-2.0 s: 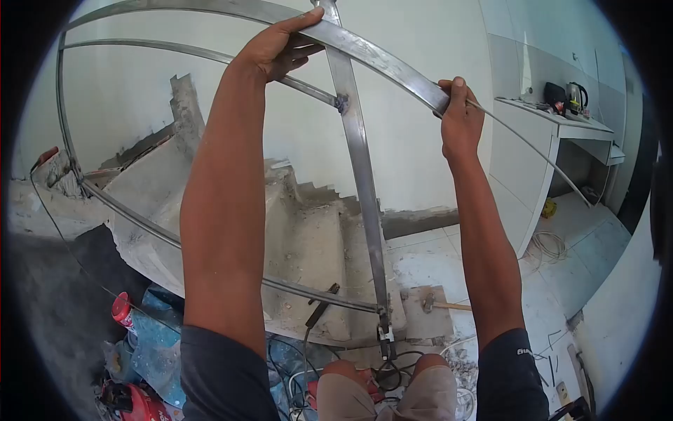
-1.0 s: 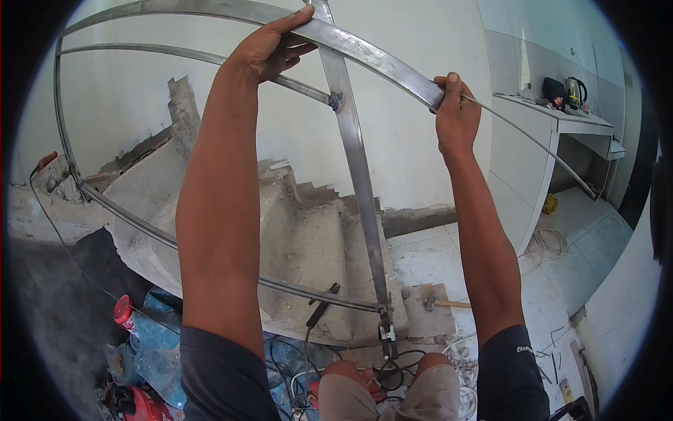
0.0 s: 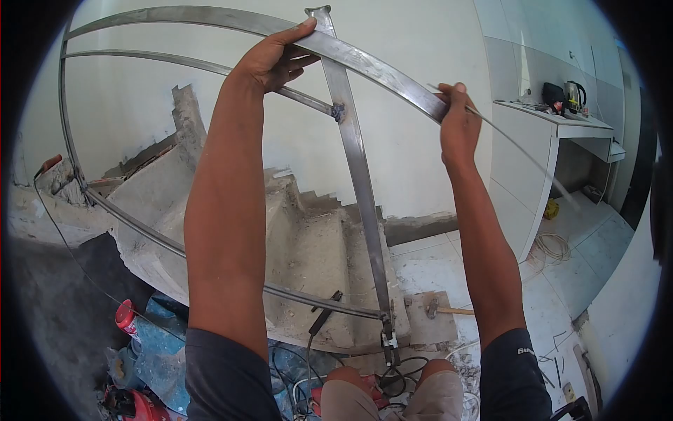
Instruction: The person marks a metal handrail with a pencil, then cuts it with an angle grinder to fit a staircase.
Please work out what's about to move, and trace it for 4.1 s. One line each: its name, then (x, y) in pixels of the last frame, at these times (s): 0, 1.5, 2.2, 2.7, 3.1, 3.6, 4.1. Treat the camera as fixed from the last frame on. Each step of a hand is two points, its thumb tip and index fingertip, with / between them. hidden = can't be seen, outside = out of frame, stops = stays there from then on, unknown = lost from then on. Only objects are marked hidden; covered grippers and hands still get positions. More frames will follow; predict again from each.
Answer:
thin metal rod: (507, 137) (444, 176) (408, 182) (438, 188) (508, 191) (521, 222) (514, 234)
left hand: (313, 17)/(319, 36) (321, 27)/(323, 37) (318, 24)/(320, 36) (316, 25)/(320, 37) (310, 21)/(315, 34) (302, 25)/(305, 38) (302, 24)/(306, 36)
right hand: (455, 82)/(439, 90) (373, 105)/(372, 97) (332, 103)/(332, 94) (369, 106)/(369, 96) (484, 135)/(469, 124) (504, 171)/(493, 160) (489, 183)/(484, 169)

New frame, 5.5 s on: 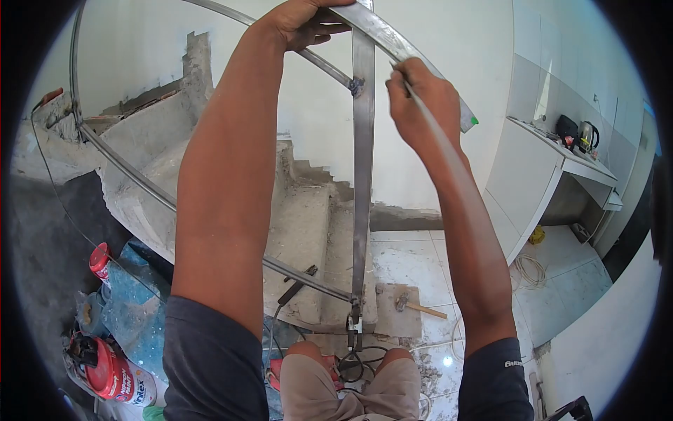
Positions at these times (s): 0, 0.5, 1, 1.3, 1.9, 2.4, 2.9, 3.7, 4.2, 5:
steel handrail tube: (342, 11) (344, 8) (345, 10) outside (247, 88) (142, 280) (108, 351) (83, 301) (103, 270) (101, 231)
thin metal rod: (452, 158) (455, 139) (512, 162) (495, 135) (460, 314) (378, 399) (391, 367) (319, 343) (292, 357) (301, 353)
left hand: outside/(355, 9) outside/(351, 10) outside/(348, 13) outside/(361, 19) outside unknown
right hand: (394, 79)/(396, 73) (371, 52)/(372, 49) (464, 88)/(452, 90) (423, 71)/(435, 82) (428, 281)/(448, 264) (360, 372)/(367, 353) (341, 353)/(335, 355) (322, 355)/(329, 363) (313, 372)/(313, 368) (321, 371)/(321, 368)

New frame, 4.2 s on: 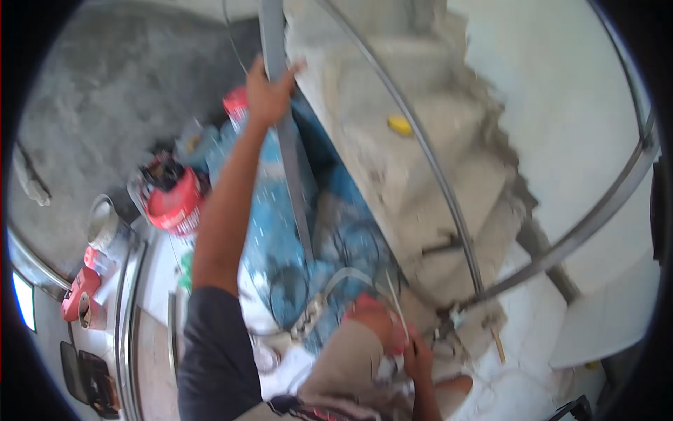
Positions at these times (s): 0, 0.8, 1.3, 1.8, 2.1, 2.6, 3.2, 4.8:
steel handrail tube: (280, 100) (277, 66) (272, 88) (299, 184) stops
thin metal rod: (401, 314) (406, 312) (392, 230) (372, 146) hidden hidden hidden hidden
left hand: (303, 63)/(285, 69) (295, 82)/(278, 91) (289, 117)/(263, 118) (329, 360)/(323, 350) (318, 312)/(312, 306) (325, 343)/(324, 347) outside outside
right hand: (408, 341)/(409, 336) (410, 341)/(411, 338) (400, 233)/(404, 213) (381, 152)/(386, 142) (367, 167)/(369, 153) (400, 314)/(403, 315) (323, 332)/(322, 325) outside

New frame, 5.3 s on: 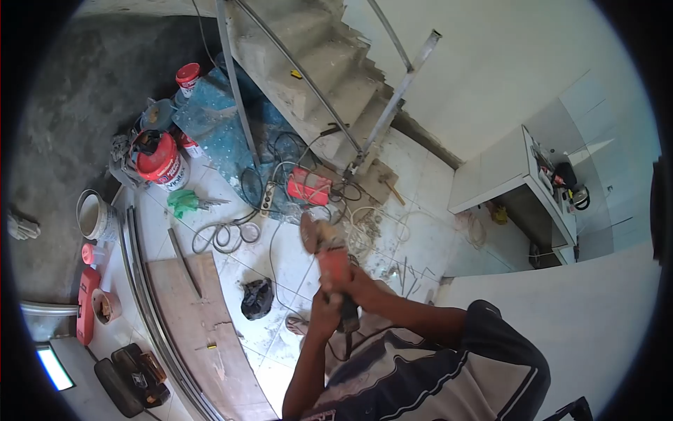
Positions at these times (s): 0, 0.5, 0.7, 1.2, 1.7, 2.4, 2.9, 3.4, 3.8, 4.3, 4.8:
red angle grinder: (333, 265) (479, 171) (467, 148) (429, 110) (437, 103) (438, 90) stops
left hand: (337, 291)/(338, 284) (487, 194)/(465, 198) (476, 171)/(464, 181) (438, 127)/(435, 150) (448, 118)/(441, 138) (439, 110)/(442, 122) (434, 105)/(438, 117) stops
right hand: (324, 285)/(324, 276) (494, 178)/(473, 175) (483, 154)/(461, 152) (451, 121)/(436, 121) (456, 111)/(439, 113) (432, 100)/(438, 95) (428, 95)/(434, 90) stops

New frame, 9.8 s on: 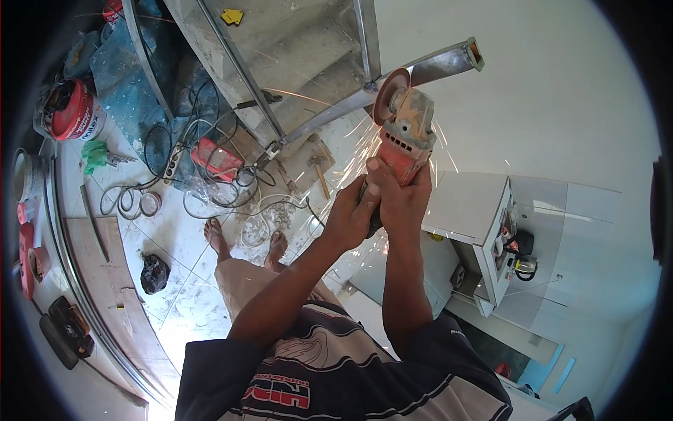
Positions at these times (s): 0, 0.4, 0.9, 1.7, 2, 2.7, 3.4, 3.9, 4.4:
red angle grinder: (399, 155) (399, 153) (402, 150) (402, 158) (402, 160) (405, 158) (406, 153) (406, 149) (401, 172)
left hand: (376, 184)/(379, 184) (376, 183)/(380, 182) (377, 180)/(386, 180) (381, 186)/(385, 190) (382, 190)/(383, 191) (385, 186)/(389, 186) (387, 184)/(394, 181) (387, 180)/(396, 180) (383, 200)/(389, 203)
right hand: (373, 162)/(398, 142) (374, 160)/(398, 140) (375, 157)/(399, 136) (380, 162)/(400, 145) (376, 168)/(400, 147) (381, 165)/(403, 144) (383, 159)/(404, 140) (383, 156)/(406, 136) (379, 179)/(398, 159)

